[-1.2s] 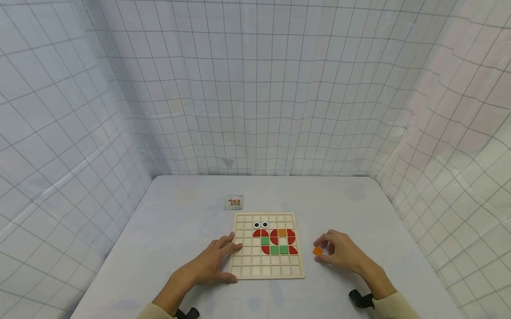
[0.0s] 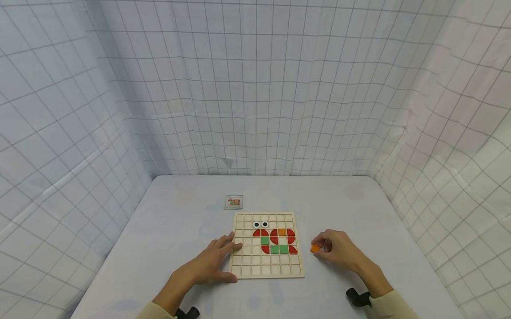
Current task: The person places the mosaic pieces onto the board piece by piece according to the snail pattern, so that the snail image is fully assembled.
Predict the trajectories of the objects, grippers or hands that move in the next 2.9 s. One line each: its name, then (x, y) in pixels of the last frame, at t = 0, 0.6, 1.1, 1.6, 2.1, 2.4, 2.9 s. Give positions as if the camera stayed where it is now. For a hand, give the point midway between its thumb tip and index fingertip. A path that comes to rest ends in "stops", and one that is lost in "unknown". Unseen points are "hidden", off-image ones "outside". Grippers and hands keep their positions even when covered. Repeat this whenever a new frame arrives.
orange square mosaic piece: (315, 249) (307, 244) (294, 243) (286, 241) stops
right hand: (305, 250) (298, 245) (287, 244) (278, 243) stops

